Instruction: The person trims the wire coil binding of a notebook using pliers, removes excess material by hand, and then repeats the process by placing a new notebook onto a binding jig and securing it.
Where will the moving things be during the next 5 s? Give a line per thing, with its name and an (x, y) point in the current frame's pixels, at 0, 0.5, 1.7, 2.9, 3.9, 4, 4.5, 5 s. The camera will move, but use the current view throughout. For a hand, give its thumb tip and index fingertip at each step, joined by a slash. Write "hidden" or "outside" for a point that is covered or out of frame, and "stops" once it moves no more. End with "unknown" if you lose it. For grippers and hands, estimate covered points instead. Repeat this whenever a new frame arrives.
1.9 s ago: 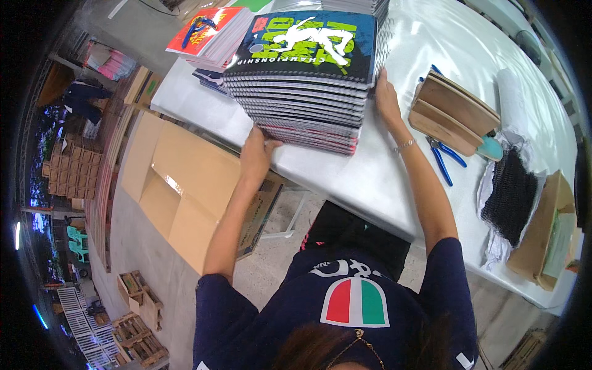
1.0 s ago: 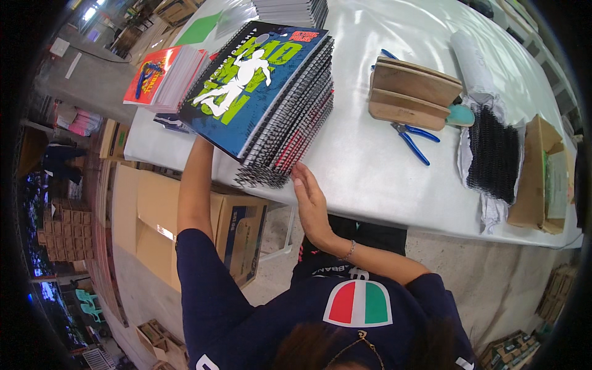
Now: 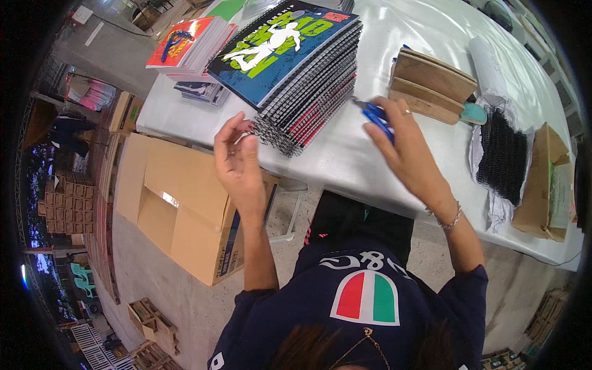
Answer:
blue-handled cutting pliers: (377, 117) (306, 117) (309, 110) (303, 120) (307, 124) (311, 125) (308, 128) (305, 129)
left hand: (249, 134)/(240, 115) (265, 119)/(254, 109) (263, 122)/(252, 105) (253, 127)/(252, 111) (265, 126)/(260, 115) stops
right hand: (367, 129)/(376, 106) (315, 134)/(314, 95) (313, 127)/(318, 95) (307, 135)/(312, 106) (310, 135)/(317, 112) (311, 137)/(319, 113) (309, 139)/(316, 115) (307, 140)/(312, 115)

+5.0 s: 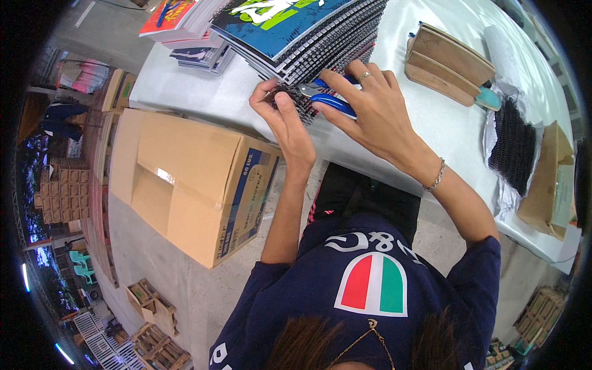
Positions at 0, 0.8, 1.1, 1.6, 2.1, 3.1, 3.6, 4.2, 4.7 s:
blue-handled cutting pliers: (325, 94) (325, 98) (332, 99) (326, 103) (326, 104) (323, 106) (320, 109) (333, 111) (334, 110)
bunch of black wire coil offcuts: (273, 98) (275, 101) (277, 99) (279, 107) (276, 106) (278, 107) (277, 111) (280, 112) (284, 115)
left hand: (274, 94)/(272, 81) (278, 98)/(277, 87) (269, 99)/(272, 87) (285, 102)/(278, 92) (274, 105)/(272, 93) (276, 106)/(274, 95) (281, 106)/(280, 97) (278, 109)/(278, 99) (292, 111)/(280, 102)
right hand: (323, 108)/(329, 81) (321, 111)/(328, 84) (327, 113)/(336, 93) (324, 116)/(332, 95) (322, 118)/(328, 91) (319, 118)/(326, 100) (318, 118)/(327, 100) (326, 124)/(335, 100) (327, 122)/(334, 96)

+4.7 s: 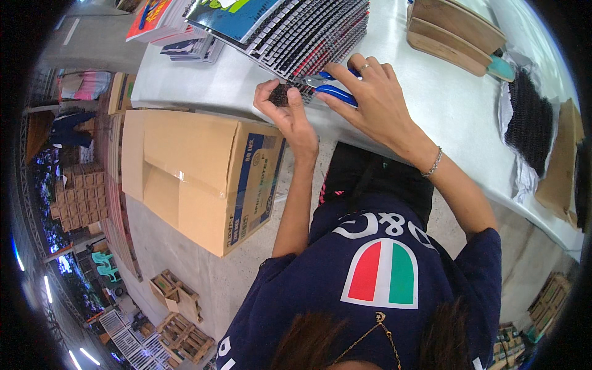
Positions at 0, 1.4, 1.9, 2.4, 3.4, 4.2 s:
blue-handled cutting pliers: (330, 85) (326, 92) (335, 93) (325, 95) (333, 96) (333, 98)
left hand: (287, 91)/(274, 83) (275, 94)/(272, 84) (282, 95)/(277, 86) (288, 95)/(278, 85) (286, 95)/(275, 88) (294, 98)/(279, 89)
right hand: (324, 99)/(330, 71) (321, 104)/(330, 79) (327, 104)/(337, 87) (320, 106)/(329, 89) (328, 106)/(336, 87) (328, 108)/(337, 89)

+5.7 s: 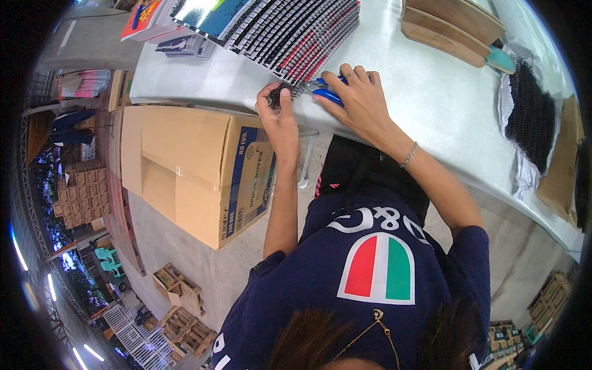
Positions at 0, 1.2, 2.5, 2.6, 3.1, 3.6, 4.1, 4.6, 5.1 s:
blue-handled cutting pliers: (324, 89) (321, 89) (329, 90) (327, 91) (326, 91) (353, 75) (374, 71) stops
bunch of black wire coil offcuts: (278, 97) (277, 98) (283, 96) (282, 96) (283, 96) (278, 101) (242, 127) (284, 119) (533, 104)
left hand: (283, 91)/(276, 84) (298, 94)/(278, 84) (301, 95)/(285, 85) (301, 95)/(284, 85) (302, 95)/(286, 86) (296, 98)/(280, 87) (256, 124)/(236, 116) (304, 129)/(282, 105) (543, 144)/(546, 117)
right hand: (320, 99)/(329, 80) (319, 98)/(326, 81) (328, 99)/(336, 82) (326, 101)/(334, 83) (325, 100)/(334, 86) (348, 85)/(359, 66) (297, 108)/(281, 91) (343, 108)/(328, 97) unknown

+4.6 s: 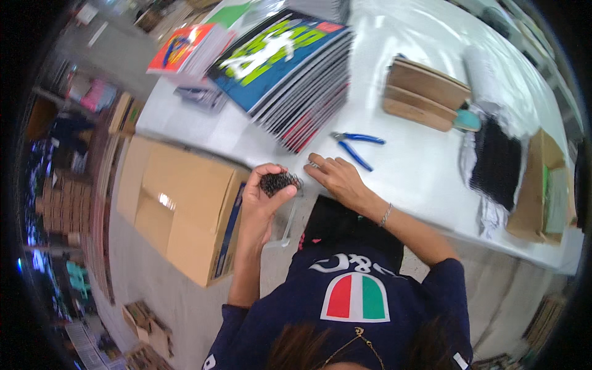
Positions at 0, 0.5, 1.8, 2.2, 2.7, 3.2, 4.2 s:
blue-handled cutting pliers: (352, 145) (352, 145) (337, 135) (279, 148) (279, 148) (287, 143) (279, 150)
bunch of black wire coil offcuts: (278, 183) (484, 150) hidden hidden hidden hidden hidden
left hand: (293, 192)/(276, 171) (494, 180)/(498, 157) (201, 103)/(220, 86) (226, 101)/(253, 91) (222, 101)/(252, 90) (221, 102)/(250, 90) (206, 107)/(240, 90)
right hand: (324, 175)/(312, 166) (557, 200)/(563, 190) (330, 151)/(341, 122) (280, 168)/(284, 129) (279, 171)/(279, 135) (290, 163)/(291, 127) (274, 168)/(283, 136)

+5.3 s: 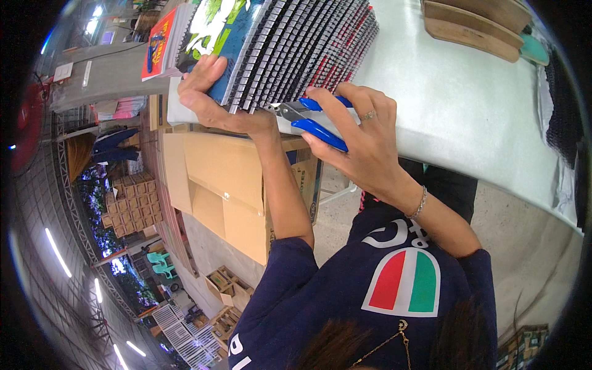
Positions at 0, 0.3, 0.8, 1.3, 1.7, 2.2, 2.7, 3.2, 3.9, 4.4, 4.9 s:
blue-handled cutting pliers: (308, 117) (300, 120) (309, 124) (304, 139) (316, 116) (321, 120) (319, 121) (325, 119) (326, 119) (328, 127) (316, 135)
left hand: (183, 108)/(217, 62) (183, 105)/(219, 62) (186, 108)/(216, 61) (192, 109)/(221, 62) (186, 110)/(219, 61) (185, 109)/(221, 61) (205, 107)/(194, 66) (227, 93)/(174, 94) (193, 105)/(185, 63) (202, 106)/(184, 65) (195, 111)/(212, 62)
right hand: (309, 140)/(313, 96) (304, 147)/(305, 114) (306, 145)/(316, 104) (301, 141)/(300, 126) (313, 136)/(324, 96) (317, 139)/(328, 104) (313, 142)/(316, 118) (325, 135)/(333, 99) (323, 136)/(333, 102) (322, 141)/(323, 117) (314, 138)/(309, 128)

